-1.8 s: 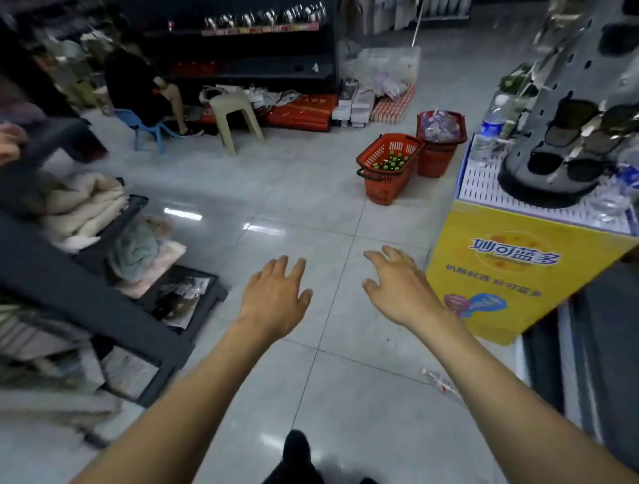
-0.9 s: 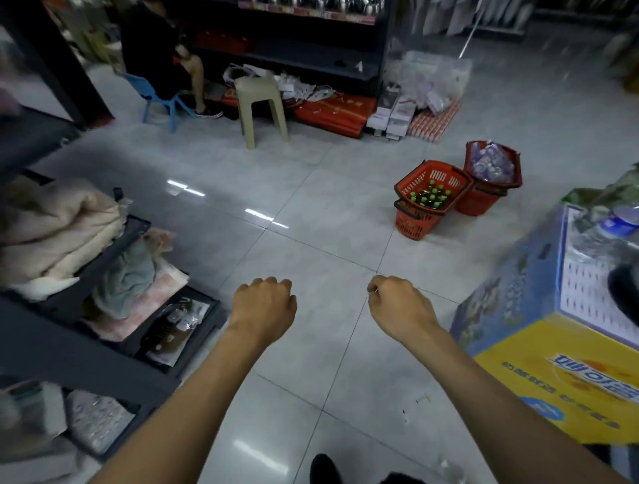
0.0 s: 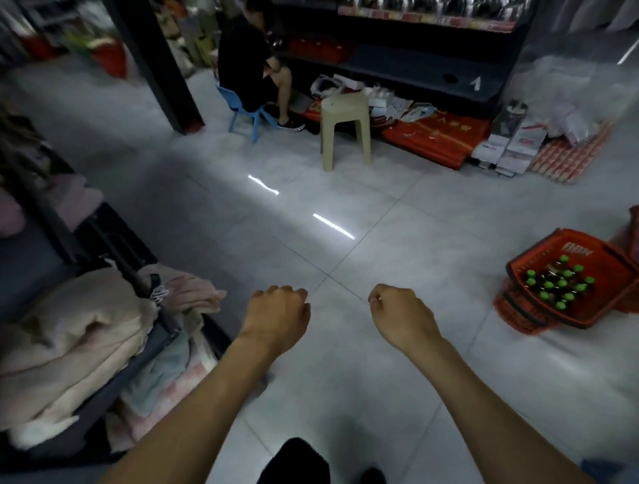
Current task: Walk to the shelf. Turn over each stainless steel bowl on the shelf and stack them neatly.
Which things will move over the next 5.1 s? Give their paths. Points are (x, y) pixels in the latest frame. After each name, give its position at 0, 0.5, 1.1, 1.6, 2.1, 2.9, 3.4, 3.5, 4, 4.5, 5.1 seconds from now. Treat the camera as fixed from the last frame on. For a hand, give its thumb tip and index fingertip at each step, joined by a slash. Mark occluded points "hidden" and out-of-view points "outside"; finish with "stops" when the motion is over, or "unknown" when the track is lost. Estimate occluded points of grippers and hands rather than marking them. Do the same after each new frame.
left hand: (307, 297)/(298, 297) (285, 188)/(281, 194) (300, 116)/(296, 122) (303, 75)/(299, 80) (316, 43)/(315, 49) outside/(404, 4) outside outside (464, 6)/(464, 8) outside outside
right hand: (384, 297)/(374, 304) (327, 179)/(322, 187) (337, 113)/(333, 120) (337, 72)/(335, 79) (345, 38)/(344, 45) (426, 3)/(423, 9) outside outside (469, 10)/(469, 12) outside outside

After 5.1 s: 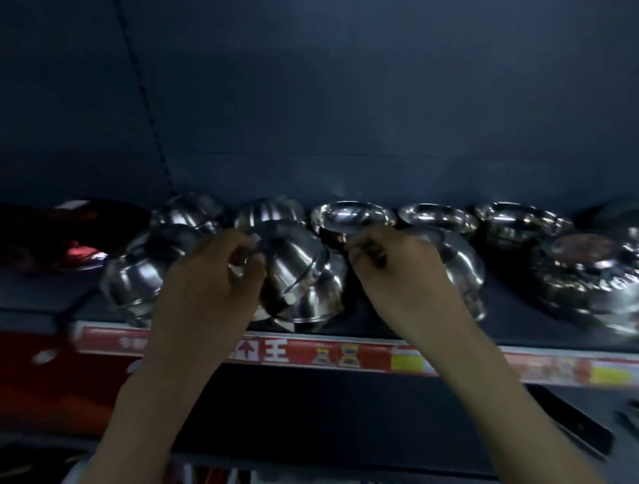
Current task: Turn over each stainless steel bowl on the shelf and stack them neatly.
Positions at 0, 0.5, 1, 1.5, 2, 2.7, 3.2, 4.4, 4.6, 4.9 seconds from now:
stainless steel bowl: (283, 259) (266, 264) (266, 258) (281, 187) (311, 163) (325, 166) (342, 188) (330, 207) stops
stainless steel bowl: (315, 297) (315, 297) (315, 297) (315, 297) (315, 297) (315, 297) (315, 297) (315, 297) (315, 297) (300, 281)
left hand: (256, 258)/(261, 254) (211, 267)/(216, 279) (222, 262)/(238, 291) (249, 204)/(252, 189) (274, 187)/(266, 160) (302, 197)/(284, 173) (333, 213)/(311, 172) (288, 220)/(285, 203) (264, 247)/(266, 235) (263, 266)/(263, 270)
right hand: (361, 252)/(347, 256) (303, 231)/(309, 250) (299, 219)/(307, 241) (303, 180)/(326, 180) (339, 221)/(360, 143) (337, 193)/(353, 153) (358, 223)/(380, 172) (337, 197)/(339, 181) (332, 240)/(323, 225) (327, 275)/(329, 261)

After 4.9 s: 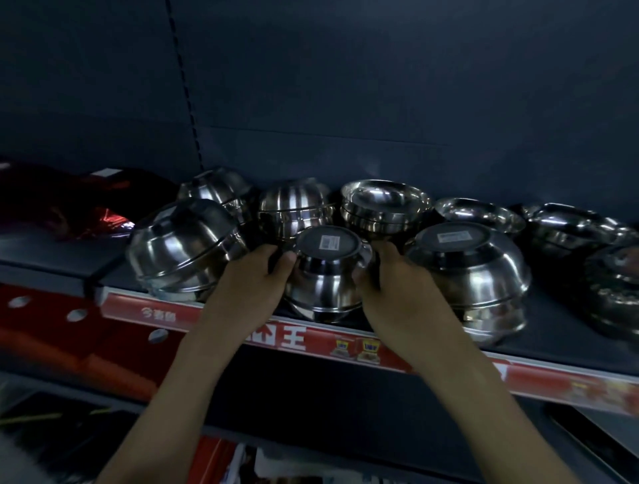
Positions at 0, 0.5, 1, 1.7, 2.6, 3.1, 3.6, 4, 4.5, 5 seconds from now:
stainless steel bowl: (327, 269) (330, 267) (319, 260) (313, 224) (315, 263) (319, 260) (367, 159) (385, 167) (386, 187) (388, 188)
left hand: (291, 249)/(289, 254) (294, 247)/(292, 255) (288, 243)/(294, 256) (286, 265)/(270, 205) (287, 303)/(272, 260) (298, 298)/(270, 237) (336, 194)/(325, 142) (361, 188)/(356, 154) (369, 205)/(363, 180) (366, 187)/(350, 169)
right hand: (359, 265)/(361, 252) (360, 266)/(366, 260) (356, 256)/(358, 254) (343, 275)/(383, 196) (333, 321)/(367, 250) (325, 307)/(368, 239) (380, 192)/(414, 139) (396, 188)/(420, 152) (401, 211)/(419, 173) (421, 187)/(442, 145)

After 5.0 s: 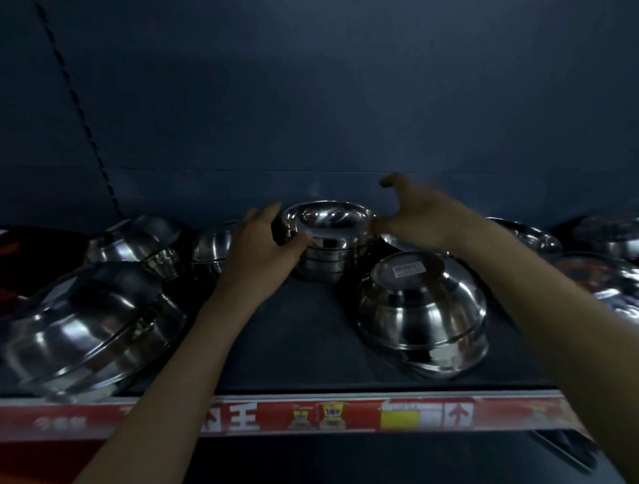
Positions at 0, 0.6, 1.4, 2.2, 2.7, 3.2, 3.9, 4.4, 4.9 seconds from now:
stainless steel bowl: (419, 299) (432, 309) (474, 309) (338, 303) (305, 320) (307, 334) (306, 325) (322, 196) (326, 201)
left hand: (308, 230)/(290, 210) (358, 284)/(366, 293) (404, 290)/(415, 295) (291, 333)/(269, 271) (265, 370)/(237, 290) (265, 391)/(250, 344) (266, 382)/(248, 294) (297, 221)/(274, 176) (305, 217)/(292, 186)
right hand: (364, 225)/(380, 179) (467, 290)/(474, 274) (525, 307)/(512, 310) (360, 337)/(375, 278) (335, 369)/(364, 277) (338, 385)/(363, 312) (334, 384)/(367, 305) (336, 218)/(386, 183) (336, 208)/(370, 190)

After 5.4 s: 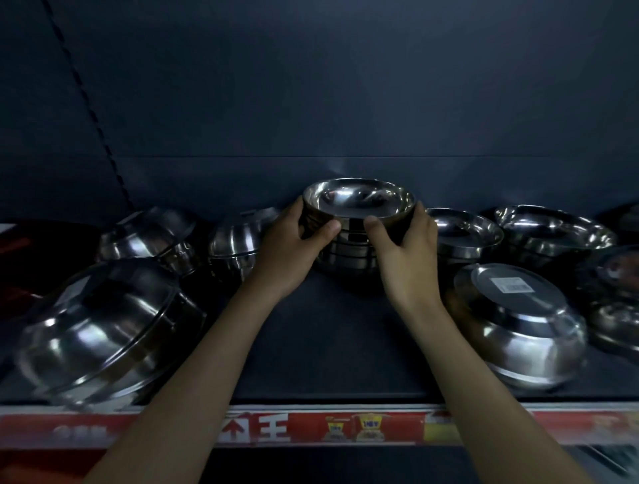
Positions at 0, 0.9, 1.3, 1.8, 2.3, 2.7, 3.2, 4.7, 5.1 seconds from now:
stainless steel bowl: (516, 324) (516, 324) (524, 323) (527, 324) (505, 288) (489, 275) (501, 318) (396, 160) (359, 174)
left hand: (339, 223)/(329, 196) (430, 266)/(419, 234) (467, 296)/(452, 299) (469, 293)/(466, 310) (446, 293)/(448, 255) (434, 324)/(413, 245) (436, 354)/(433, 315) (356, 177)/(337, 136) (328, 184)/(314, 153)
right hand: (370, 215)/(412, 192) (528, 267)/(520, 249) (578, 320)/(588, 299) (587, 319)/(576, 351) (553, 300)/(557, 279) (514, 337)/(558, 248) (558, 395)/(580, 306) (452, 197)/(466, 152) (397, 192)/(418, 158)

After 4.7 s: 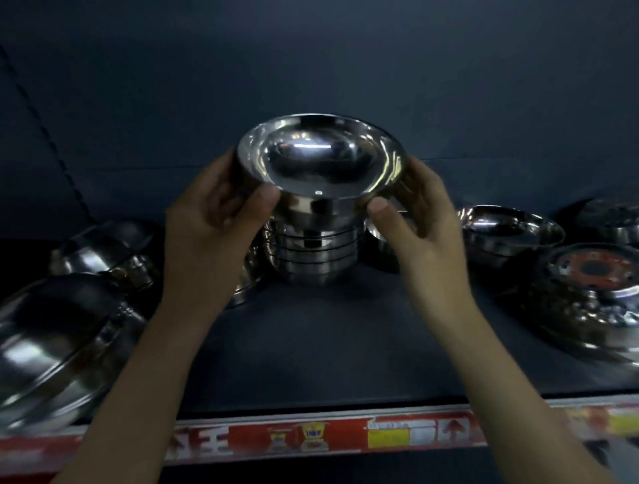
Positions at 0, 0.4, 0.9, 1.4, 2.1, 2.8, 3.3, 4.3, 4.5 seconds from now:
stainless steel bowl: (321, 168) (303, 181) (309, 200) stops
stainless steel bowl: (50, 339) (50, 339) (50, 339) (50, 339) (45, 332) (53, 306) (203, 285) (326, 315) (328, 325)
left hand: (275, 185)/(260, 146) (268, 192)/(256, 162) (277, 209)/(271, 188) (195, 245)/(184, 206) outside outside (139, 336)/(120, 284) (271, 371)/(252, 307) (275, 378)/(258, 328)
right hand: (371, 202)/(393, 157) (336, 198)/(362, 164) (338, 211)/(343, 187) (317, 210)/(322, 178) (91, 320)/(103, 296) (92, 317)/(110, 284) (238, 301)/(259, 279) (368, 364)/(390, 276) (375, 379)/(390, 294)

